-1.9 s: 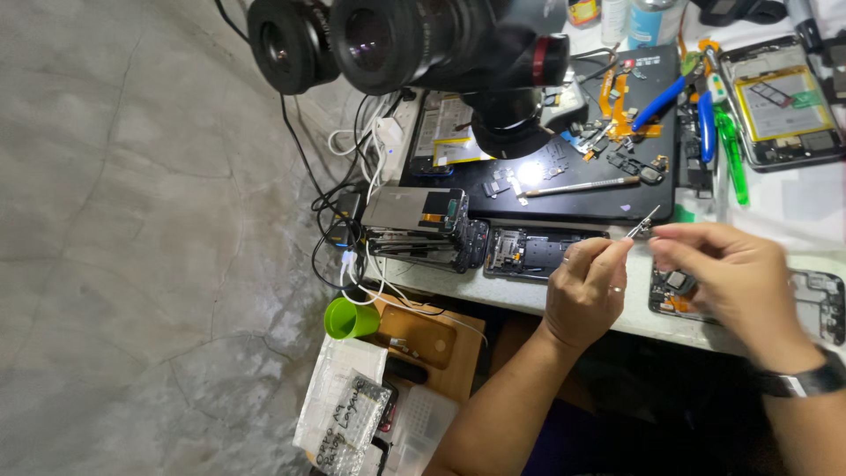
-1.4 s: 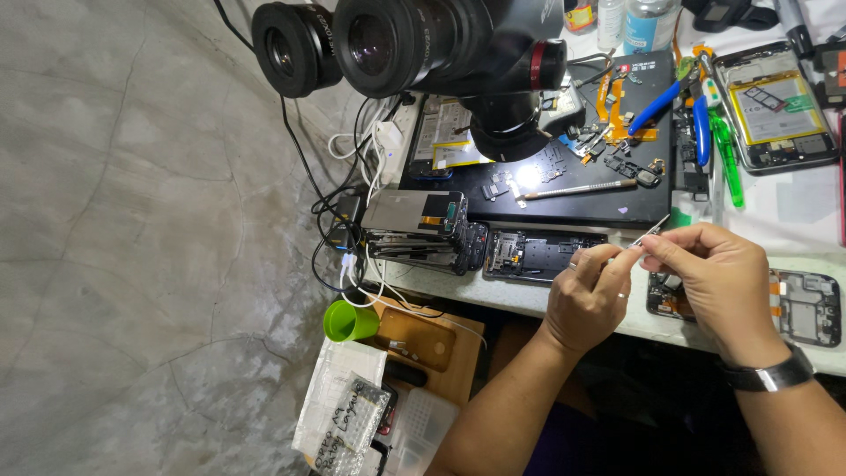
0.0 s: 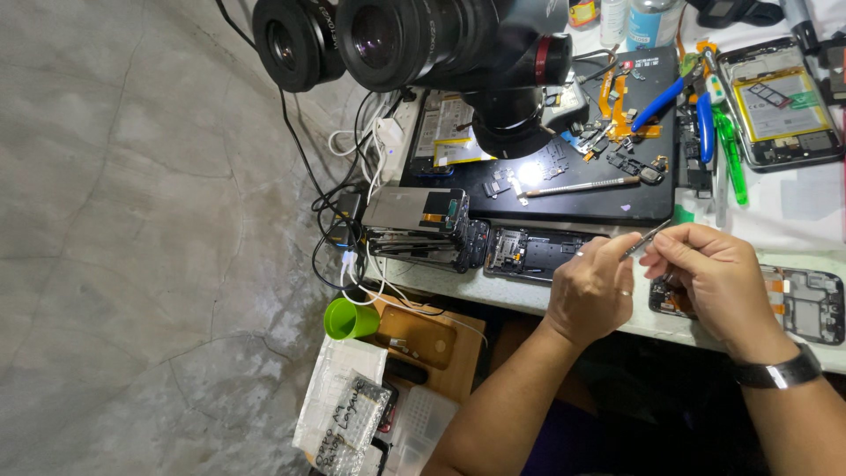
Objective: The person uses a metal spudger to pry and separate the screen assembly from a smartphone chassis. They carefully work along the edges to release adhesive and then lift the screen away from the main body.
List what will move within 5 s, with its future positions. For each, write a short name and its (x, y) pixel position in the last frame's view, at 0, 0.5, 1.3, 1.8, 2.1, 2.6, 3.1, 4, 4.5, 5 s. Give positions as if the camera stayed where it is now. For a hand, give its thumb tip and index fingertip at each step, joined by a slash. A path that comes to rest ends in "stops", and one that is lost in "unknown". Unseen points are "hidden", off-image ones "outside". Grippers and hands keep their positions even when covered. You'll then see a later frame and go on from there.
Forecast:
red-capped precision screwdriver: (634, 246) (627, 246) (628, 251) (652, 264) (650, 268) (638, 258) (601, 273) (598, 283) (637, 235) (562, 273)
black plastic speaker module: (674, 282) hidden hidden hidden hidden hidden hidden (684, 269) (700, 284) (749, 270)
left hand: (630, 258)/(629, 230) (630, 252)/(629, 229) (625, 255)/(627, 241) (657, 258)/(653, 263) (646, 251)/(654, 260) (644, 258)/(647, 261) (609, 240)/(612, 245) (613, 288)/(614, 260) (650, 241)/(664, 223) (576, 252)/(564, 246)
right hand: (663, 238)/(649, 246) (658, 234)/(649, 231) (647, 258)/(642, 244) (673, 280)/(668, 260) (675, 283)/(661, 257) (665, 265)/(679, 224) (663, 259)/(680, 225) (695, 321)/(703, 283) (723, 318)/(714, 281) (739, 285)/(745, 266)

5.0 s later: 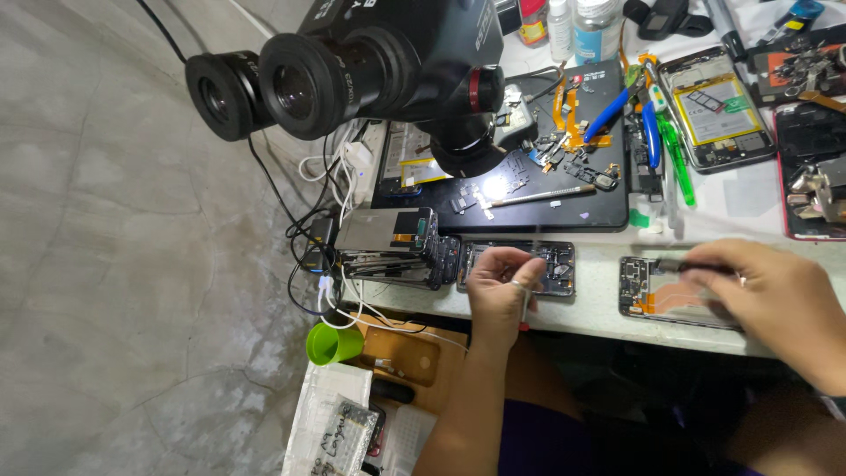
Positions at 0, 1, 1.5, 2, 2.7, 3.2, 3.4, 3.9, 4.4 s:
phone chassis with orange flex cables: (694, 294) (694, 294) (694, 294) (694, 294) (694, 294) (704, 311) (712, 309) (679, 251) (706, 221)
red-capped precision screwdriver: (529, 282) (560, 264) (482, 263) (475, 263) (487, 274) (660, 258) (637, 265) stops
black plastic speaker module: (698, 268) (730, 197) (530, 214) (520, 224) (526, 269) stops
left hand: (540, 261)/(529, 255) (553, 271)/(577, 248) (497, 265)/(497, 248) (496, 268)/(495, 249) (512, 268)/(519, 250) (640, 262)/(651, 253) (637, 266)/(651, 257) (614, 261)/(608, 255) (673, 286)/(646, 267)
right hand: (695, 281)/(699, 263) (745, 210)/(741, 183) (552, 223)/(548, 199) (545, 226)/(539, 207) (648, 299)/(654, 256) (717, 344)/(734, 293) (722, 345)/(743, 290) (721, 288)/(776, 262) (700, 245)/(695, 232)

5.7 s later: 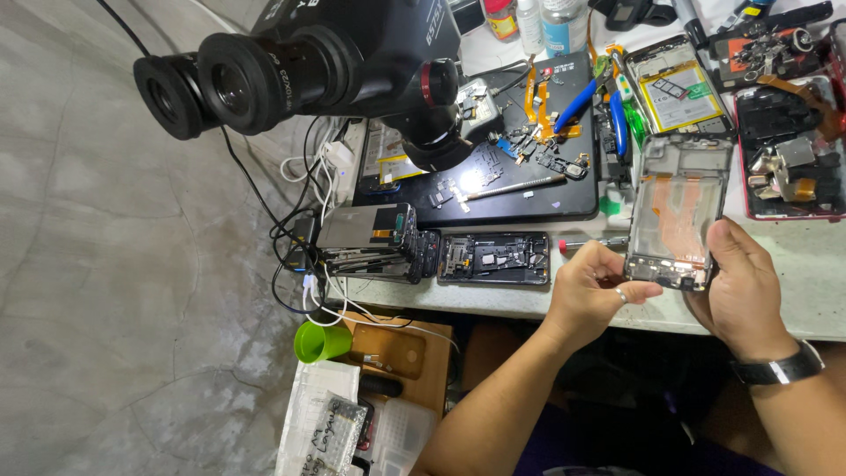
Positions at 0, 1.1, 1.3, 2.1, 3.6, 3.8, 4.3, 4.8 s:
phone chassis with orange flex cables: (679, 212) (690, 192) (692, 209) (728, 212) (729, 207) (726, 204) (715, 206) (728, 206)
metal tweezers: hidden hidden hidden hidden (640, 144) (660, 121) (615, 258) (611, 284)
left hand: (655, 289)/(625, 278) (631, 276)/(635, 260) (644, 285)/(640, 278) (665, 170)/(650, 150) (656, 153)/(623, 148) (657, 146)/(640, 141) (617, 281)/(612, 254) (612, 298)/(612, 272)
right hand: (723, 223)/(690, 226) (699, 228)/(693, 211) (691, 236)/(704, 220) (708, 238)/(730, 222) (701, 241)/(722, 224) (688, 242)/(711, 216) (667, 248)/(680, 219) (677, 244)/(691, 215)

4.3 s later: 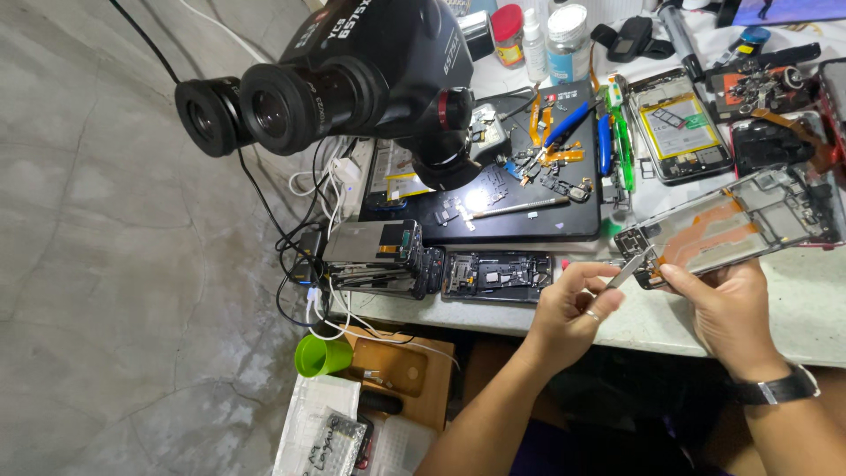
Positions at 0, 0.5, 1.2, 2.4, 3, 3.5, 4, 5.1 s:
metal tweezers: (621, 276) (617, 301) (615, 299) (621, 292) (623, 292) (622, 292) (623, 294) (624, 301)
left hand: (622, 298)/(617, 272) (617, 315)/(617, 290) (603, 309)/(605, 296) (607, 305)/(611, 292) (615, 305)/(617, 293) (617, 308)/(615, 291) (619, 310)/(617, 292) (602, 312)/(617, 301)
right hand: (670, 268)/(683, 240) (680, 264)/(693, 236) (684, 263)/(701, 230) (685, 262)/(707, 234) (688, 262)/(706, 240) (686, 263)/(707, 234) (687, 262)/(706, 235) (677, 272)/(688, 241)

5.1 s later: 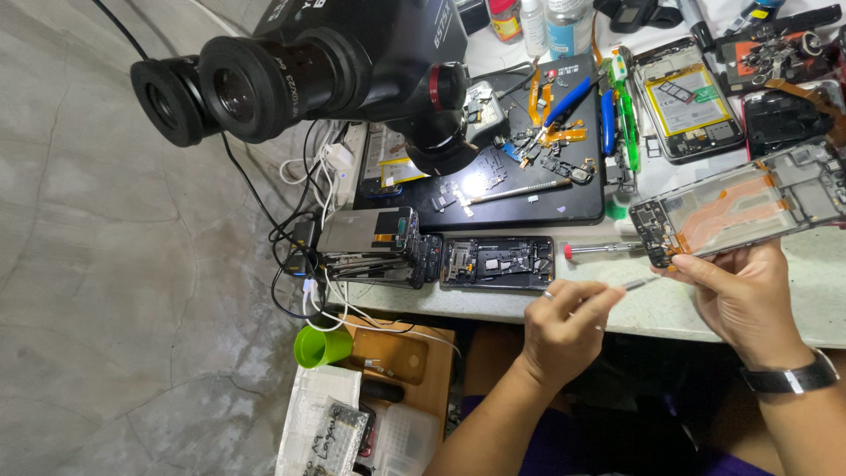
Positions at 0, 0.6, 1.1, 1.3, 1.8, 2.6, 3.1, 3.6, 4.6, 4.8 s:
phone chassis with orange flex cables: (735, 206) (732, 206) (729, 205) (728, 205) (726, 207) (663, 213) (646, 215) stops
metal tweezers: (627, 287) (598, 273) (603, 272) (608, 271) (614, 269) (591, 267) (611, 284) (612, 286) (601, 282) (601, 283)
left hand: (603, 299)/(620, 287) (597, 288)/(599, 260) (599, 281)/(597, 267) (603, 283)/(601, 270) (602, 280)/(604, 269) (585, 279)/(584, 265) (592, 296)/(600, 287) (589, 302)/(603, 287) stops
right hand: (681, 256)/(693, 222) (673, 265)/(689, 230) (672, 268)/(680, 234) (672, 267)/(680, 228) (670, 268)/(681, 221) (671, 273)/(686, 187) (673, 269)/(673, 199) stops

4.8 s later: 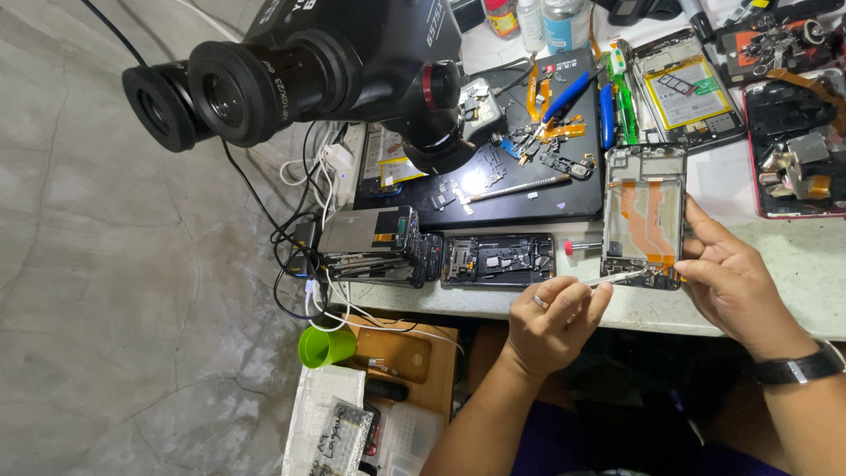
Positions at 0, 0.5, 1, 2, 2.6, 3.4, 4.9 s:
metal tweezers: (601, 280) (604, 280) (606, 279) (597, 263) (591, 262) (615, 278) (583, 269)
left hand: (594, 299)/(610, 286) (589, 290)/(615, 282) (592, 293)/(613, 282) (588, 278)/(593, 262) (584, 272)/(587, 257) (596, 290)/(615, 277) (578, 278)/(583, 259)

